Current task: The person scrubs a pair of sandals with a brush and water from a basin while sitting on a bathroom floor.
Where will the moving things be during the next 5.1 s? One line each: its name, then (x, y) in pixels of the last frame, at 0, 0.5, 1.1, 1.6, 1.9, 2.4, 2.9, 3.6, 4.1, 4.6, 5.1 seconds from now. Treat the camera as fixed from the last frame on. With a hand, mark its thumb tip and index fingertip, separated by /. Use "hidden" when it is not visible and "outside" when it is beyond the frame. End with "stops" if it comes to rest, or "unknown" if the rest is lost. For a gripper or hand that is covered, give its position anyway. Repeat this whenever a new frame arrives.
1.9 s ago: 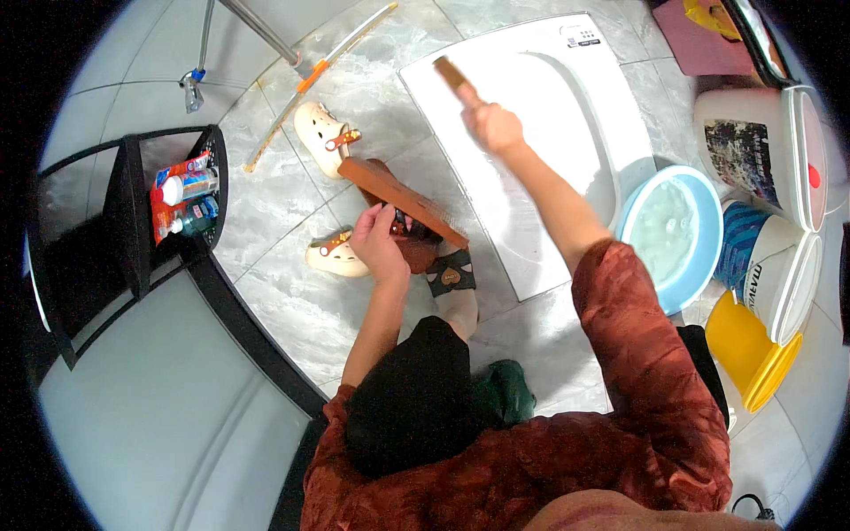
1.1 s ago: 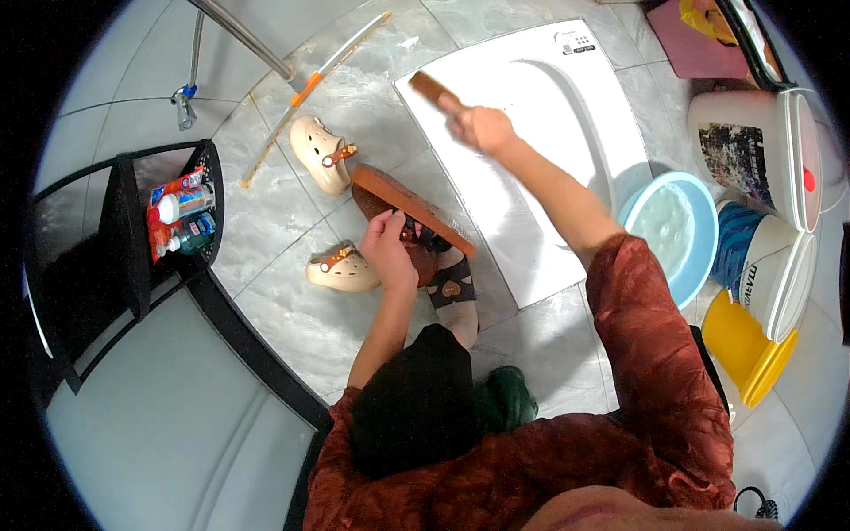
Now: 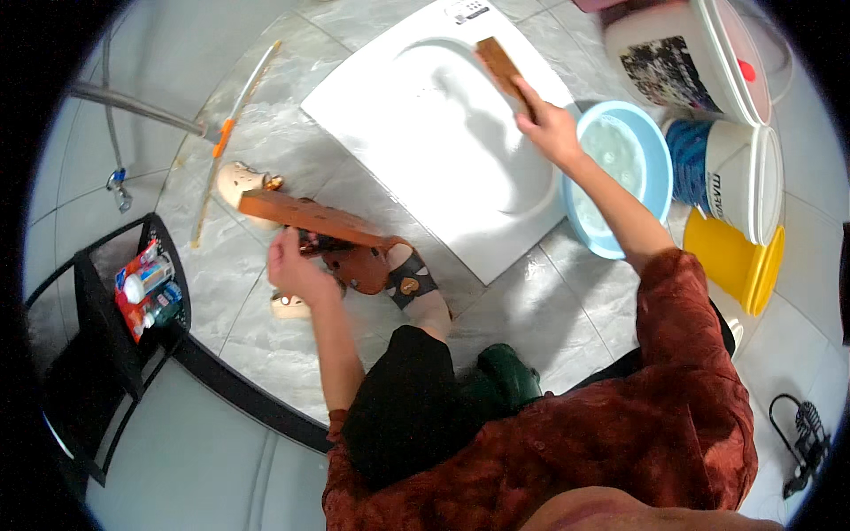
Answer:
wooden scrub brush: (506, 76) (599, 190) (586, 178) (608, 194) (619, 187) (525, 192) (582, 159) (564, 112) (558, 84) (558, 70) (548, 53)
light blue plastic basin: (616, 178) (616, 178) (616, 178) (617, 179) (592, 188) (502, 216) (480, 213) stops
brown sandal with black straps: (315, 223) (265, 240) (267, 250) stops
left hand: (289, 230)/(290, 229) (249, 238)/(248, 243) (485, 183)/(476, 172) (557, 185)/(556, 177) (509, 194)/(511, 179) (410, 245)/(411, 225) (390, 250)/(392, 231) (386, 258)/(385, 235) (383, 259)/(381, 238) (388, 260)/(386, 239) (393, 259)/(390, 241)
right hand: (518, 118)/(517, 80) (591, 217)/(607, 188) (583, 210)/(597, 176) (598, 235)/(613, 205) (608, 229)/(631, 197) (539, 239)/(542, 196) (577, 201)/(592, 166) (562, 151)/(565, 123) (555, 119)/(562, 87) (554, 100)/(561, 75) (547, 84)/(554, 54)

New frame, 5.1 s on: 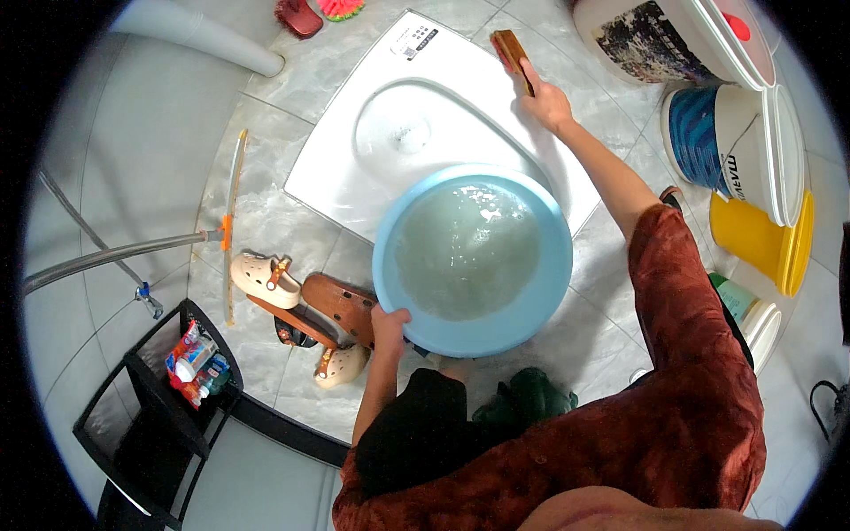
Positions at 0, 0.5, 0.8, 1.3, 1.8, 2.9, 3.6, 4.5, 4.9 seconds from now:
wooden scrub brush: (514, 60) (524, 134) (472, 234) (483, 182) (475, 82) (547, 54) (561, 15) (470, 141) (488, 216)
right hand: (522, 95)/(520, 59) (545, 177)/(534, 134) (520, 244)/(479, 234) (531, 211)/(499, 180) (503, 121)/(483, 85) (558, 91)/(553, 61) (561, 38)/(558, 20) (517, 157)/(481, 133) (554, 219)/(506, 209)

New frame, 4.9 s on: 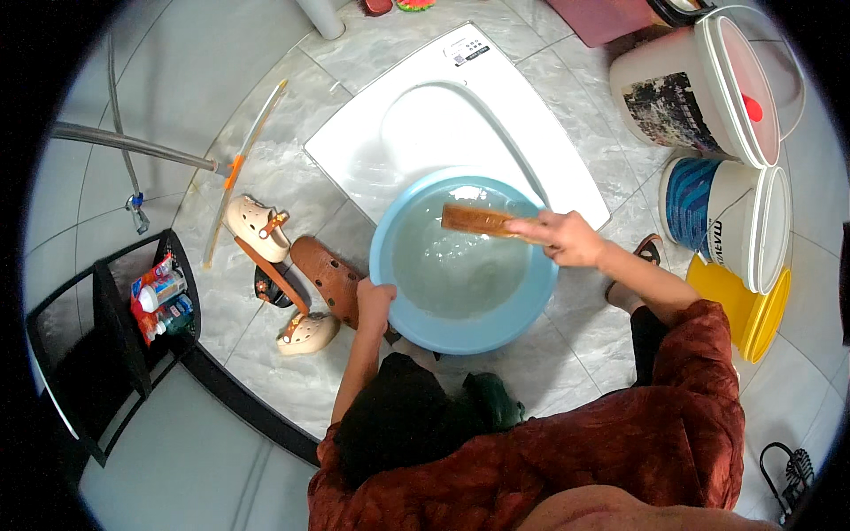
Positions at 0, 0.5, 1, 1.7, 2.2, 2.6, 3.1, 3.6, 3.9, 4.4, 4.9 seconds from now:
wooden scrub brush: (489, 223) (536, 139) (514, 93) (504, 51) (500, 128) (503, 215) (421, 145) (474, 72) (439, 129) (492, 117) (458, 158)
left hand: (389, 293)/(392, 282) (400, 287)/(404, 277) (395, 290)/(401, 280) (399, 290)/(404, 282) (403, 287)/(408, 280) (404, 282)/(409, 274) (401, 287)/(406, 277) (400, 301)/(404, 291) stops
right hand: (547, 241)/(508, 219) (568, 192)/(548, 149) (535, 136)/(523, 103) (505, 90)/(497, 55) (546, 144)/(508, 124) (546, 236)/(512, 214) (457, 178)/(436, 147) (485, 102)/(476, 78) (480, 132)/(456, 126) (525, 124)/(500, 118) (501, 162)/(482, 142)

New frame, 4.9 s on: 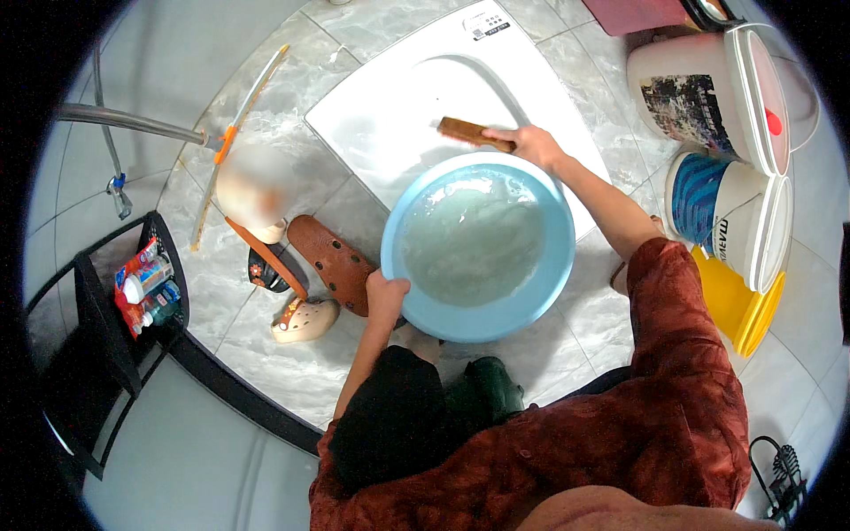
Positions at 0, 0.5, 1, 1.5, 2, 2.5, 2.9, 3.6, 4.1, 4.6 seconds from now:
wooden scrub brush: (474, 134) (503, 222) (525, 216) (552, 213) (513, 236) (585, 204) (577, 225) (575, 358) (521, 238) (552, 272)
light blue plastic basin: (478, 247) (479, 250) (479, 254) (479, 254) (479, 254) (477, 243) (466, 237) (454, 233) (451, 226) (447, 213)
left hand: (405, 281)/(406, 269) (405, 274)/(404, 261) (396, 241)/(373, 213) (523, 172)/(524, 158) (404, 211)/(385, 199) (395, 272)/(397, 249) (366, 257)/(369, 229) (352, 242)/(354, 214) (347, 236)/(349, 206) (327, 211)/(330, 181)
right hand: (520, 142)/(501, 120) (550, 247)/(524, 208) (547, 276)/(535, 226) (574, 275)/(552, 234) (541, 276)/(532, 232) (582, 257)/(599, 215) (568, 261)/(590, 233) (551, 346)/(541, 349) (498, 279)/(502, 280) (530, 305)/(532, 300)

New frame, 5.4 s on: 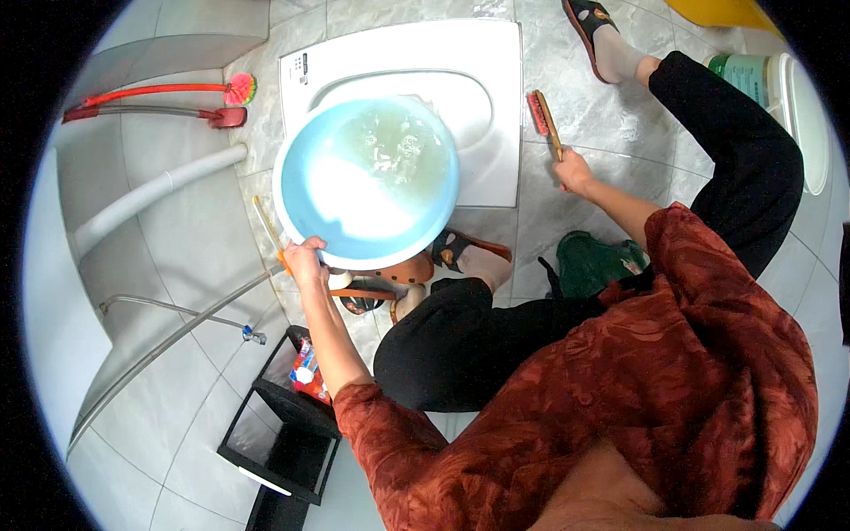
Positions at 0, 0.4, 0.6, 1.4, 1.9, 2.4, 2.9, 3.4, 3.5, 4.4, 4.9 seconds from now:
wooden scrub brush: (546, 123) (547, 122) (527, 130) (472, 192) (461, 186) (445, 197) (463, 203) (500, 147) (473, 194) (482, 104) (475, 106)
light blue plastic basin: (365, 182) (369, 184) (361, 188) (342, 201) (335, 213) (334, 207) (329, 214) (334, 211) (334, 213) (352, 202) (355, 210)
left hand: (320, 243)/(312, 226) (320, 245)/(312, 232) (319, 250)/(307, 237) (303, 272)/(294, 258) (301, 277)/(293, 265) (292, 269)/(284, 259) (288, 272)/(281, 262) (295, 272)/(287, 260) (296, 271)/(288, 258) (308, 260)/(300, 247) (318, 272)/(310, 257)
right hand: (557, 164)/(558, 157) (554, 165)/(556, 160) (551, 164)/(558, 149) (502, 192)/(477, 185) (498, 187)/(473, 182) (471, 199)/(446, 197) (497, 208)/(471, 200) (532, 169)/(509, 150) (513, 201)/(485, 193) (510, 129)/(489, 112) (508, 143)/(490, 120)

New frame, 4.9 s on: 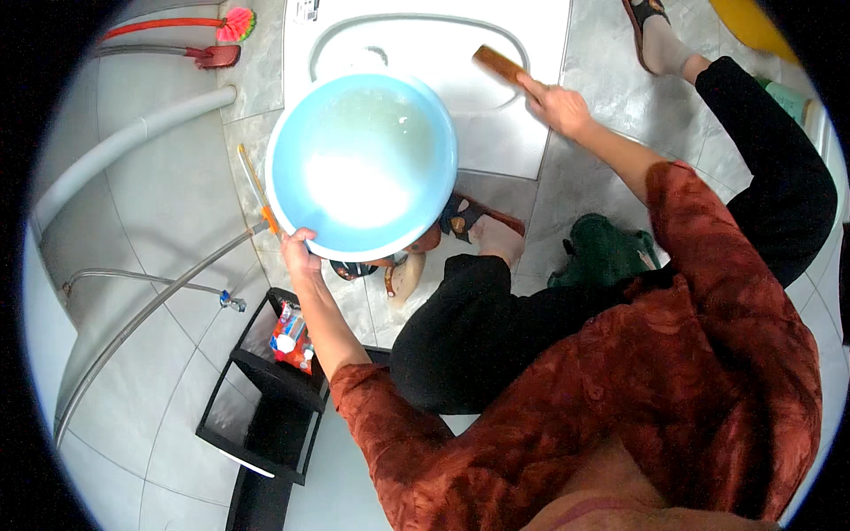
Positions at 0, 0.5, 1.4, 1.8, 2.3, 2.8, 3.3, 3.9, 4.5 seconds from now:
wooden scrub brush: (506, 70) (504, 124) (506, 77) (497, 133) (506, 130) (504, 166) (571, 75) (564, 75) (561, 70)
light blue plastic basin: (361, 166) (372, 159) (374, 155) (370, 165) (364, 167) (360, 167) (358, 164) (370, 122) (353, 146)
left hand: (309, 232)/(300, 214) (322, 228)/(314, 212) (327, 226)/(320, 211) (330, 229)/(323, 213) (326, 233)/(323, 216) (327, 232)/(325, 214) (320, 235)/(313, 215) (304, 180)/(301, 171) (317, 225)/(306, 210)
right hand: (535, 115)/(520, 88) (541, 148)/(515, 128) (525, 111)/(506, 85) (531, 156)/(508, 134) (539, 154)/(512, 135) (548, 176)/(518, 166) (583, 116)/(579, 80) (576, 112)/(573, 77) (572, 111)/(570, 73)

